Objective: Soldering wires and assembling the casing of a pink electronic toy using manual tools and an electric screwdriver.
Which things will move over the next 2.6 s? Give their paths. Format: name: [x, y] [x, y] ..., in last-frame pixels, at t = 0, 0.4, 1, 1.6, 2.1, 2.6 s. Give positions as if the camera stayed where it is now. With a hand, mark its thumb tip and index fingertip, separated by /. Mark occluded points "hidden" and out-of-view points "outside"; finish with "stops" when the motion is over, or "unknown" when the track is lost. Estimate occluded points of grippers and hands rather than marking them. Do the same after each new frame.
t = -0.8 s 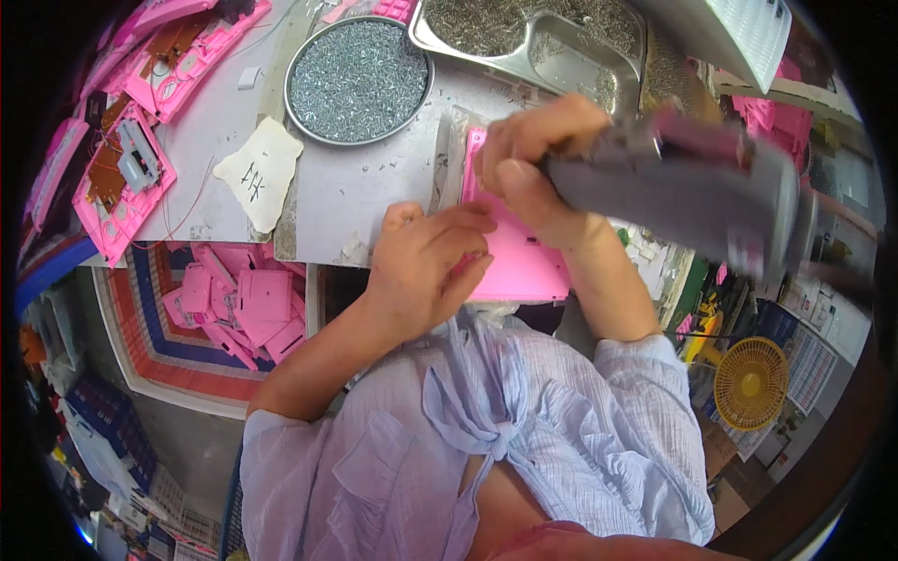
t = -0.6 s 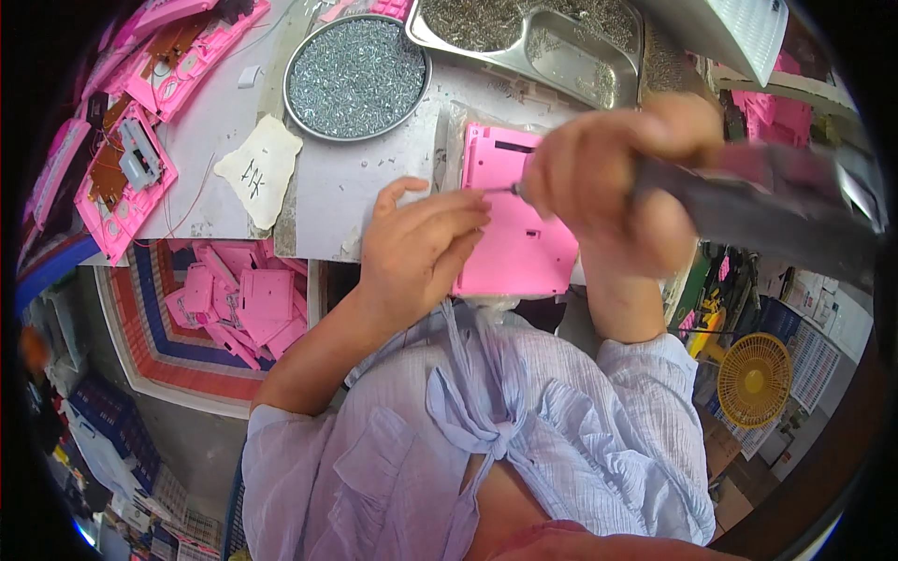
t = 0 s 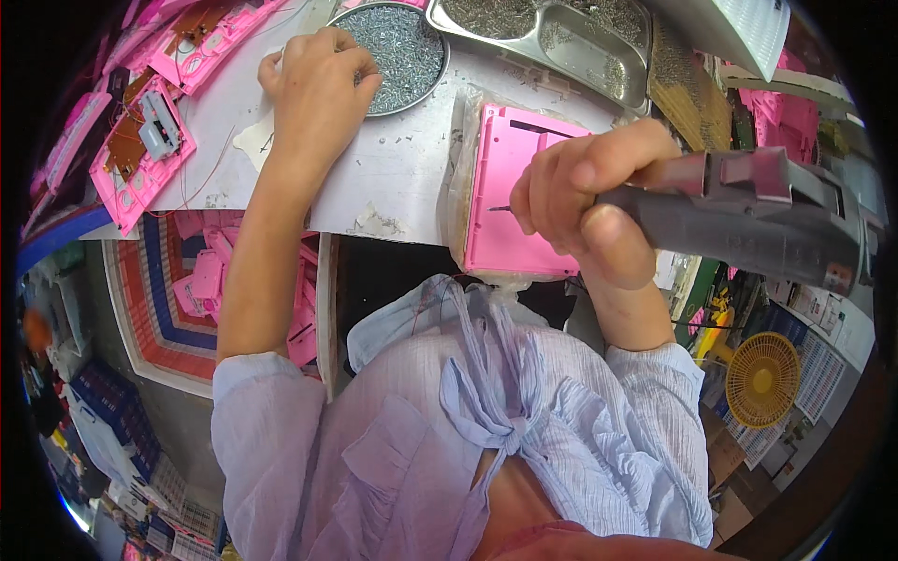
grey electric screwdriver: [716, 217] [670, 248] [694, 293] [616, 374] [774, 285] [749, 228]
left hand: [377, 71]/[365, 65] [397, 73]/[371, 74] [480, 246]/[474, 233] [483, 257]/[506, 218] [532, 236]/[560, 211] [528, 231]/[557, 212]
right hand: [595, 233]/[592, 169] [509, 251]/[530, 221] [614, 312]/[597, 229] [483, 326]/[505, 307] [716, 252]/[728, 218] [675, 196]/[679, 183]

